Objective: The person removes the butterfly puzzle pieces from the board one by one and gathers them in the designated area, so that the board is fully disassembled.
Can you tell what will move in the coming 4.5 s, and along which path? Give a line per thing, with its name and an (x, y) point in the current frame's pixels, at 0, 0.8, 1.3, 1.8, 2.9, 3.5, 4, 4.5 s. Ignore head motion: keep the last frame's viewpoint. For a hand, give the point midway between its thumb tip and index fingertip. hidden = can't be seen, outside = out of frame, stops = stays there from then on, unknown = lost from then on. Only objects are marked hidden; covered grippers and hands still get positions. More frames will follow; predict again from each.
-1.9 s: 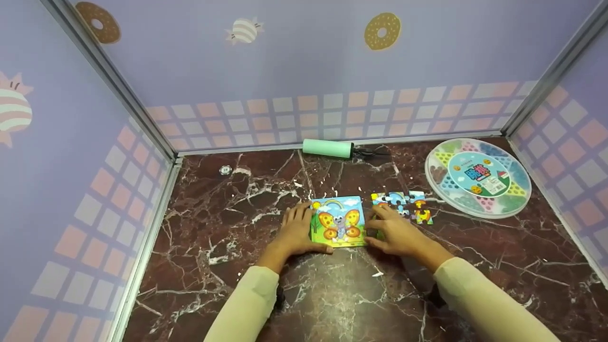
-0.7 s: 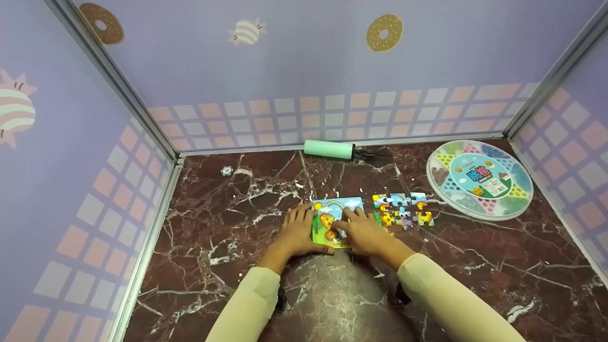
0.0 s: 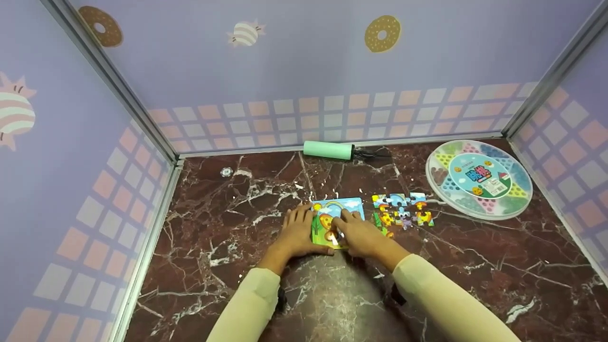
jigsaw piece with purple butterfly body: (337, 239) (339, 238) (339, 237) (339, 237) (347, 234) (370, 232) (399, 232) (408, 236)
right hand: (334, 234) (333, 235) (333, 235) (335, 236) (347, 234) (371, 233) (396, 234) (405, 236)

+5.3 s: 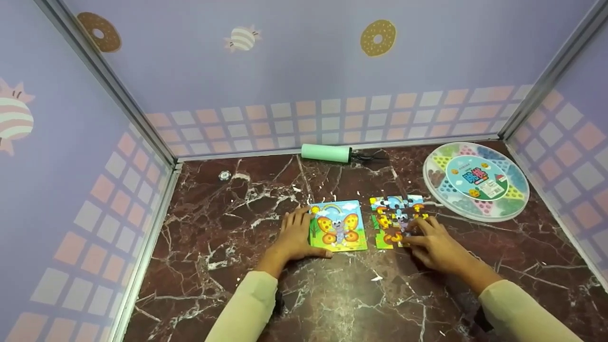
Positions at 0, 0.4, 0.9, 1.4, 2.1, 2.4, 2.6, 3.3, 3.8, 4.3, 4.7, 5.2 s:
right hand: (401, 241) (399, 238) (375, 226) (348, 231) (342, 236) (343, 235) (343, 235) (345, 236) (345, 237) (349, 240) (348, 239) (363, 236)

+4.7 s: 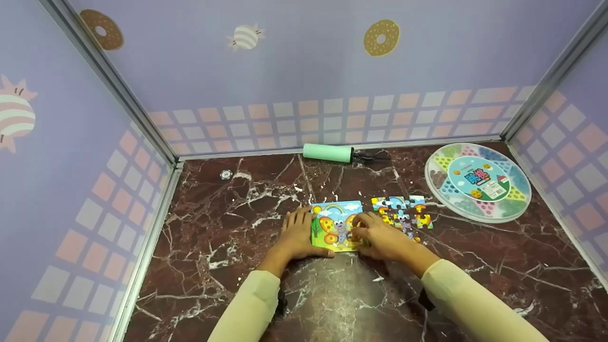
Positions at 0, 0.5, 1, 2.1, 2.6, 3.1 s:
corner jigsaw piece with orange wing and grass: (356, 237) (368, 236) (392, 236) (427, 239) stops
right hand: (350, 239) (365, 237) (389, 240) (425, 242) stops

